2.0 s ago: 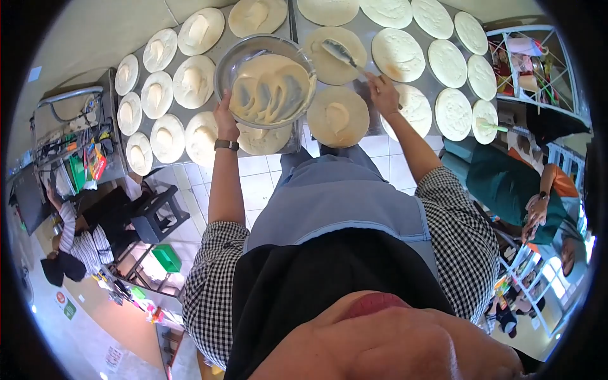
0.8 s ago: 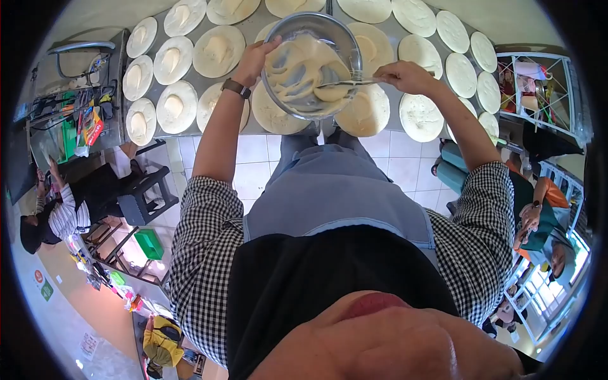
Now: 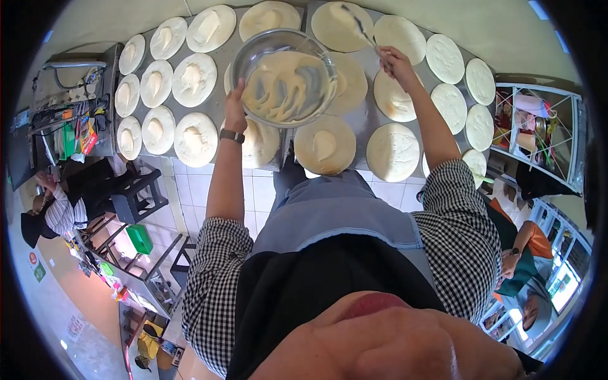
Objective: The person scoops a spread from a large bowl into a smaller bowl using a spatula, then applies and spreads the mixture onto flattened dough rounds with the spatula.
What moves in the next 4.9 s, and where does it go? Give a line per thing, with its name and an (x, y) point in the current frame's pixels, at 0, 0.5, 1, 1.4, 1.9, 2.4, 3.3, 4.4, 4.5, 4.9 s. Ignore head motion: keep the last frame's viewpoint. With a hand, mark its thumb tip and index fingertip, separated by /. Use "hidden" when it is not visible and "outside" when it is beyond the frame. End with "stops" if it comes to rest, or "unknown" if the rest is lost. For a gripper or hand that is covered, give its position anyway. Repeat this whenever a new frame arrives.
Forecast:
small steel mixing bowl: (284, 78) (282, 97) (313, 115) (320, 143) (334, 158) (352, 178) (371, 194) (318, 131) (320, 128) (348, 137)
long metal spoon (spatula): (369, 39) (352, 49) (348, 89) (362, 136) (373, 159) (380, 172) (372, 206) (382, 168) (379, 167) (393, 161)
left hand: (241, 80)/(250, 81) (238, 104)/(245, 103) (272, 106)/(274, 96) (289, 126)/(292, 109) (305, 139)/(308, 118) (325, 165)/(327, 136) (350, 185)/(348, 161) (277, 129)/(277, 116) (278, 125)/(278, 113) (325, 115)/(323, 101)
right hand: (380, 55)/(374, 54) (362, 60)/(361, 53) (369, 103)/(363, 96) (367, 159)/(358, 149) (385, 184)/(371, 172) (394, 194)/(390, 185) (385, 219)/(383, 213) (382, 182)/(385, 175) (380, 183)/(383, 176) (408, 187)/(409, 178)

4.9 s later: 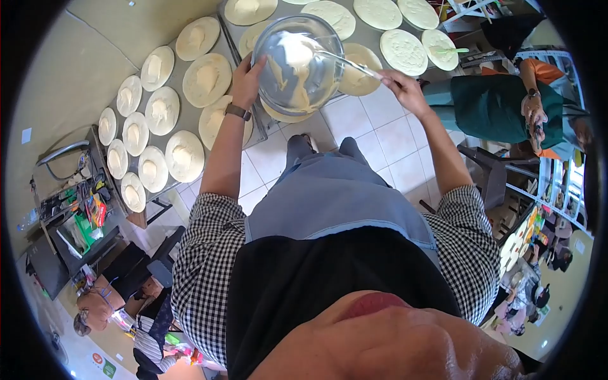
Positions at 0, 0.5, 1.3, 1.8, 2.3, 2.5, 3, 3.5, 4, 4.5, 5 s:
small steel mixing bowl: (297, 66) (321, 54) (355, 39) (346, 39) (359, 44) (339, 36) (307, 32) (265, 50) (281, 45) (308, 98) (324, 166)
long metal spoon (spatula): (355, 66) (361, 83) (418, 67) (405, 75) (397, 35) (378, 54) (339, 68) (351, 26) (361, 40) (344, 121) (358, 212)
left hand: (262, 56)/(261, 53) (289, 41)/(286, 40) (327, 33)/(319, 33) (316, 34)/(309, 36) (334, 29)/(316, 25) (311, 23)/(294, 23) (278, 31)/(273, 36) (232, 65)/(236, 65) (246, 57)/(245, 58) (269, 88)/(278, 88) (287, 159)/(295, 151)
right hand: (385, 79)/(380, 72) (380, 89)/(376, 84) (429, 80)/(423, 77) (416, 87)/(414, 82) (417, 39)/(410, 33) (395, 53)/(389, 50) (362, 70)/(355, 73) (364, 35)/(360, 30) (372, 47)/(365, 46) (352, 142)/(349, 135) (358, 234)/(355, 222)

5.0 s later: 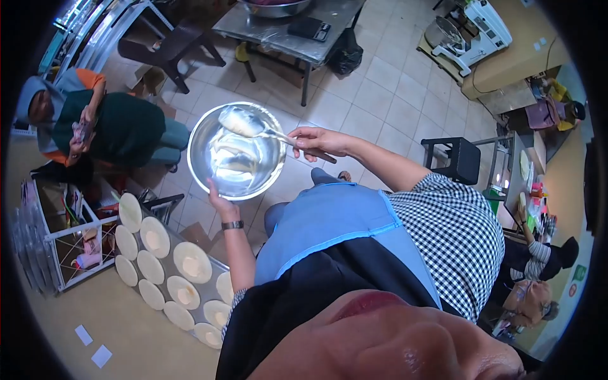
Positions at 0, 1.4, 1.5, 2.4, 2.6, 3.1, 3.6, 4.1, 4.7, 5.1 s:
small steel mixing bowl: (237, 151) outside outside outside outside outside outside outside outside outside
long metal spoon (spatula): (273, 135) outside outside outside outside outside outside outside outside outside
left hand: (207, 179)/(216, 171) outside outside outside outside outside outside outside outside outside
right hand: (298, 143)/(288, 141) outside outside outside outside outside outside outside outside outside

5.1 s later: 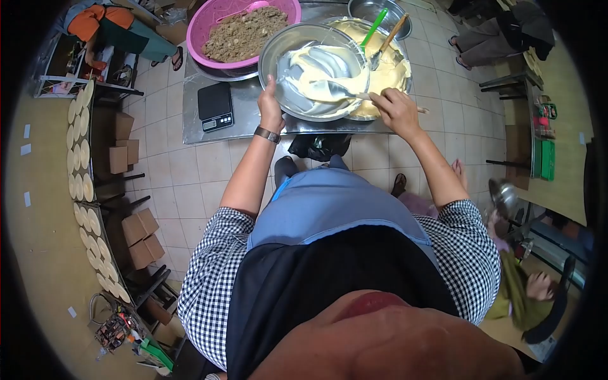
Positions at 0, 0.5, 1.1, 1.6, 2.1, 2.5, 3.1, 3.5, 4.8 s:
small steel mixing bowl: (313, 72) (278, 86) (246, 109) (273, 92) (309, 77) (277, 86) (255, 104) (278, 87) (242, 96)
long metal spoon (spatula): (365, 96) (387, 82) (333, 75) (364, 61) (377, 103) (386, 79) (337, 63) (366, 54) (329, 67)
left hand: (268, 77)/(280, 79) (233, 97)/(247, 94) (205, 131)/(218, 124) (230, 105)/(246, 102) (263, 81)/(276, 80) (233, 99)/(247, 95) (213, 122)/(227, 117) (234, 98)/(247, 95) (200, 118)/(213, 111)
right hand: (381, 103)/(376, 94) (405, 93)/(401, 84) (341, 76)/(339, 81) (375, 69)/(371, 71) (401, 115)/(389, 102) (399, 86)/(398, 82) (344, 66)/(341, 67) (377, 65)/(372, 63) (336, 72)/(333, 74)

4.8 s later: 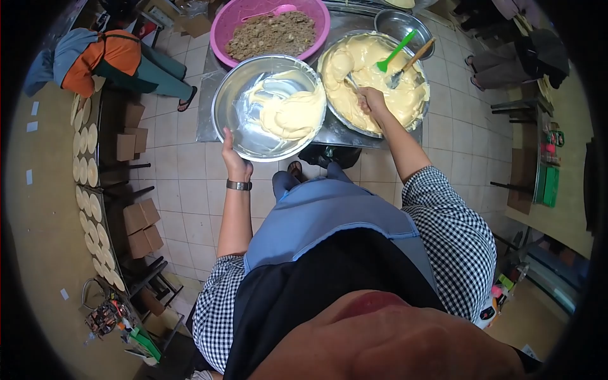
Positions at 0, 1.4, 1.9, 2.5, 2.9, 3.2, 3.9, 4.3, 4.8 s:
small steel mixing bowl: (269, 108) (314, 110) (227, 144) (135, 229) (109, 228) (94, 220) (74, 218) (68, 209) (58, 184)
long metal spoon (spatula): (353, 85) (420, 132) (368, 166) (183, 216) (101, 220) (83, 216) (69, 209) (65, 202) (54, 167)
left hand: (224, 128)/(237, 121) (266, 116)/(281, 110) (187, 167)/(201, 154) (124, 243)/(131, 232) (102, 243)/(107, 235) (90, 237)/(94, 231) (74, 232)/(77, 227) (68, 223)/(71, 218) (58, 196)/(60, 191)
right hand: (360, 90)/(356, 92) (442, 146)/(434, 136) (377, 172)/(375, 171) (193, 232)/(194, 222) (98, 215)/(97, 213) (79, 209)/(79, 210) (66, 204)/(68, 205) (62, 196)/(63, 197) (54, 163)/(56, 164)

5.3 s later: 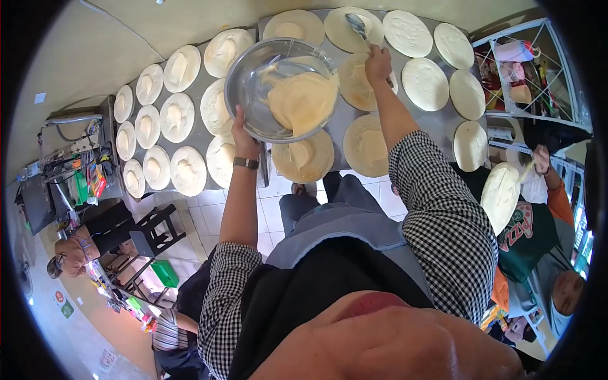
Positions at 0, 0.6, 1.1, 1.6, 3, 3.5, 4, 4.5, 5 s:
small steel mixing bowl: (281, 90) (286, 81) (309, 78) (334, 82) (341, 82) (328, 79) (330, 56) (316, 63) (323, 91)
long metal spoon (spatula): (367, 43) (352, 54) (331, 117) (354, 129) (366, 120) (343, 125) (410, 51) (395, 41) (353, 107)
left hand: (237, 105)/(251, 99) (241, 89)/(257, 86) (269, 66)/(276, 68) (293, 68)/(299, 72) (305, 60)/(310, 62) (291, 59)/(298, 66) (288, 46)/(298, 52) (274, 58)/(284, 62) (288, 68)/(294, 71)
right hand: (370, 53)/(371, 46) (360, 66)/(355, 62) (349, 123)/(347, 115) (369, 137)/(362, 135) (386, 132)/(383, 124) (366, 134)/(359, 132) (413, 58)/(410, 56) (397, 47)/(397, 47) (371, 122)/(369, 113)

